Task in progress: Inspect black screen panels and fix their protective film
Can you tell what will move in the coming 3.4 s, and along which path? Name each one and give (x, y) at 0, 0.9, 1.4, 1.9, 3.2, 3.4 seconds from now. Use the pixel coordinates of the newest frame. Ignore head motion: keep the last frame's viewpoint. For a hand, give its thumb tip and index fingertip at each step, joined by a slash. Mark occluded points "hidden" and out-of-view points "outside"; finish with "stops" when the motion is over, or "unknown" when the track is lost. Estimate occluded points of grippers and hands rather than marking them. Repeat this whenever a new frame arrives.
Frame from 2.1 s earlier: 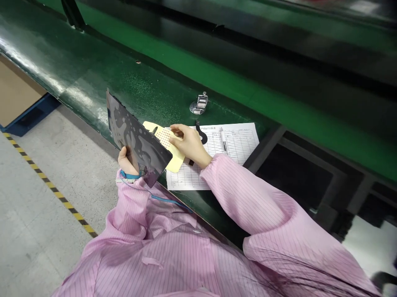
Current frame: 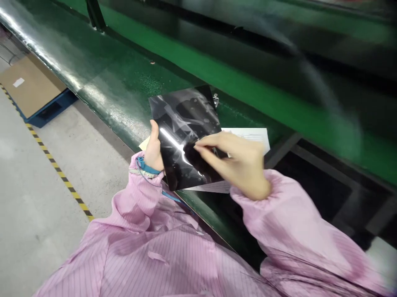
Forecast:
black screen panel: (188, 136) (215, 137) (223, 136) (246, 149) (374, 192) (386, 192)
left hand: (152, 119)/(180, 118) (185, 117)/(198, 110) (191, 121)/(199, 107) (230, 113)/(258, 123) (355, 139)/outside (345, 144)/outside
right hand: (200, 148)/(198, 148) (201, 154)/(200, 155) (208, 164)/(213, 166) (264, 165)/(293, 168) (363, 222)/outside (358, 223)/(393, 258)

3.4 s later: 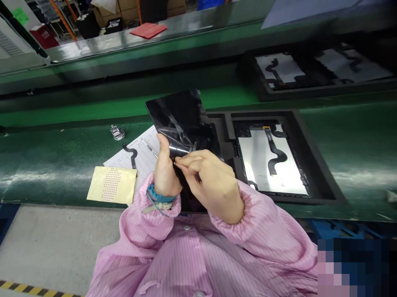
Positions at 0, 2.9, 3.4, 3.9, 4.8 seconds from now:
black screen panel: (186, 142) (209, 167) outside hidden hidden
right hand: (180, 166)/(187, 175) (245, 166)/(223, 130) unknown

